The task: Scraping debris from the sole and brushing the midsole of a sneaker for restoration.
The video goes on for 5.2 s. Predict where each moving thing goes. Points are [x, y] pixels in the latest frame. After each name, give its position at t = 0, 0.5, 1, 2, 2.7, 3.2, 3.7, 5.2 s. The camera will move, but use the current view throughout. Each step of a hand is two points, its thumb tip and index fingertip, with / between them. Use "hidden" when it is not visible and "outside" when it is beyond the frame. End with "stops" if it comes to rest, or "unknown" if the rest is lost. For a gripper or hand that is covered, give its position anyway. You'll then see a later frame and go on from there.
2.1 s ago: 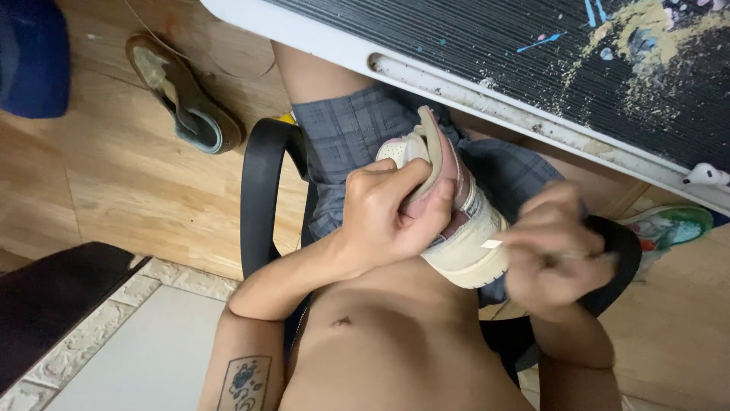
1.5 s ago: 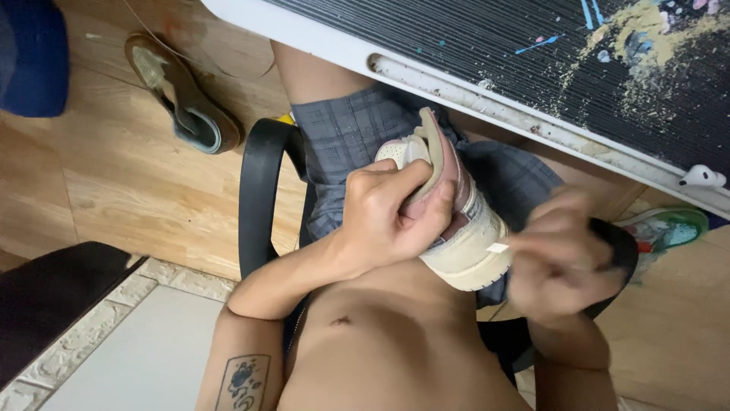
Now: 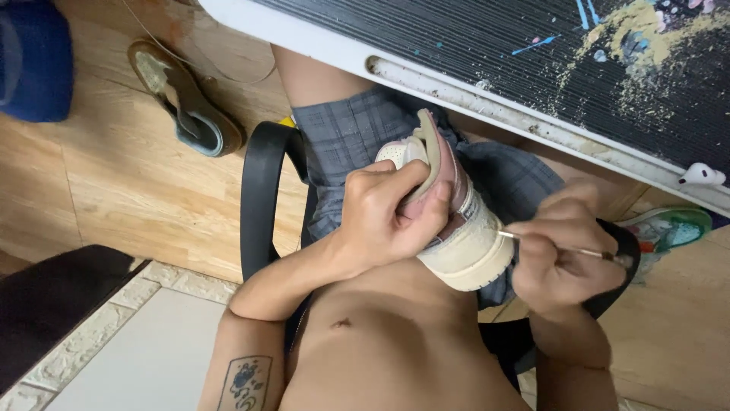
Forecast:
thin metal scraping tool: [562, 248] [550, 268] [538, 268] [554, 256] [548, 267] [530, 278] [552, 258] [546, 256]
right hand: [521, 240]/[507, 242] [522, 242]/[503, 238] [507, 261]/[496, 246] [509, 255]/[502, 238] [515, 240]/[501, 237] [504, 266]/[491, 245] [513, 243]/[500, 239] [515, 232]/[496, 236]

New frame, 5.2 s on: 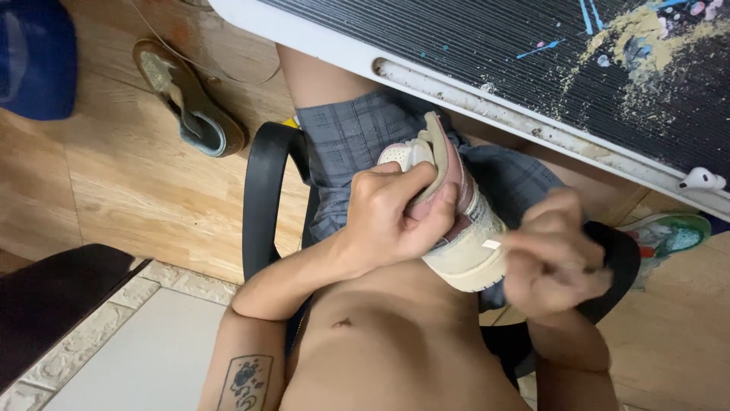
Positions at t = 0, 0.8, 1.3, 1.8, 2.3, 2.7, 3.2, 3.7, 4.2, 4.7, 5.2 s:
thin metal scraping tool: [546, 259] [537, 276] [544, 262] [553, 250] [537, 282] [550, 269] [533, 272] [551, 261] [542, 279] [537, 278] [538, 265]
right hand: [516, 235]/[497, 239] [515, 248]/[497, 243] [512, 267]/[501, 243] [523, 242]/[508, 235] [516, 255]/[517, 257] [514, 255]/[502, 240] [502, 263]/[489, 243] [512, 253]/[500, 243] [516, 253]/[498, 244] [520, 254]/[500, 243] [505, 269]/[492, 239]

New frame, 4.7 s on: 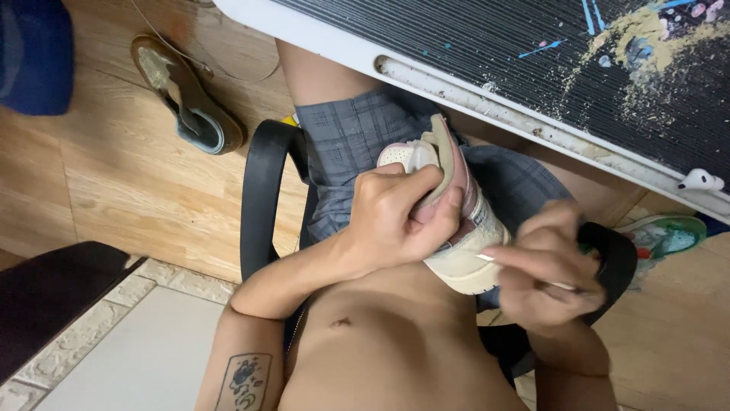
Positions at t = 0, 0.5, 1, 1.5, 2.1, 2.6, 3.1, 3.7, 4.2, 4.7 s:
thin metal scraping tool: [538, 277] [540, 264] [548, 256] [539, 272] [551, 260] [533, 276] [543, 261] [529, 277] [543, 267] [553, 261]
right hand: [521, 254]/[501, 242] [506, 268]/[494, 239] [511, 254]/[497, 239] [515, 248]/[491, 239] [510, 249]/[498, 236] [510, 246]/[492, 240] [513, 240]/[506, 246] [534, 266]/[496, 246] [515, 240]/[541, 259] [518, 254]/[578, 286]

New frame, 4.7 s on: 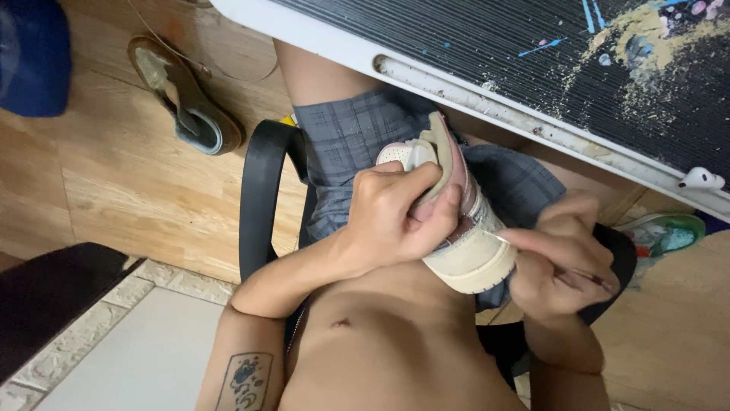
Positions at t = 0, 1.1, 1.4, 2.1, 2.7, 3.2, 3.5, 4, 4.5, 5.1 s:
thin metal scraping tool: [553, 261] [557, 269] [544, 281] [559, 273] [565, 250] [569, 248] [567, 251] [562, 243] [551, 254] [539, 266]
left hand: [451, 188]/[420, 211] [448, 185]/[419, 208] [447, 185]/[418, 208] [447, 183]/[415, 206] [445, 180]/[411, 206] [442, 178]/[410, 207] [440, 182]/[405, 209] [438, 191]/[413, 212] stops
right hand: [518, 255]/[578, 287] [520, 246]/[502, 241] [581, 303]/[500, 253] [535, 244]/[535, 253] [535, 251]/[515, 251] [546, 257]/[519, 256] [542, 237]/[519, 241] [536, 234]/[505, 237] [517, 240]/[494, 239] [501, 268]/[488, 239]

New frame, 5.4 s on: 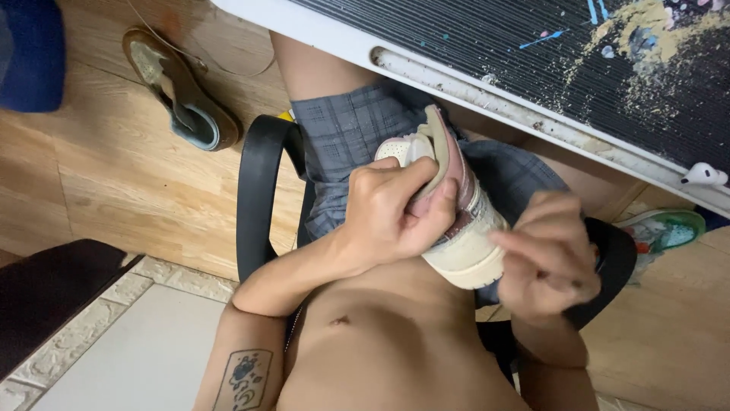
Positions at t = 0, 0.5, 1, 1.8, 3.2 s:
thin metal scraping tool: [540, 267] [520, 284] [540, 262] [541, 270] [546, 260]
right hand: [496, 264]/[483, 241] [505, 250]/[481, 248] [509, 244]/[508, 252] [518, 249]/[495, 242] [504, 243]/[496, 235]

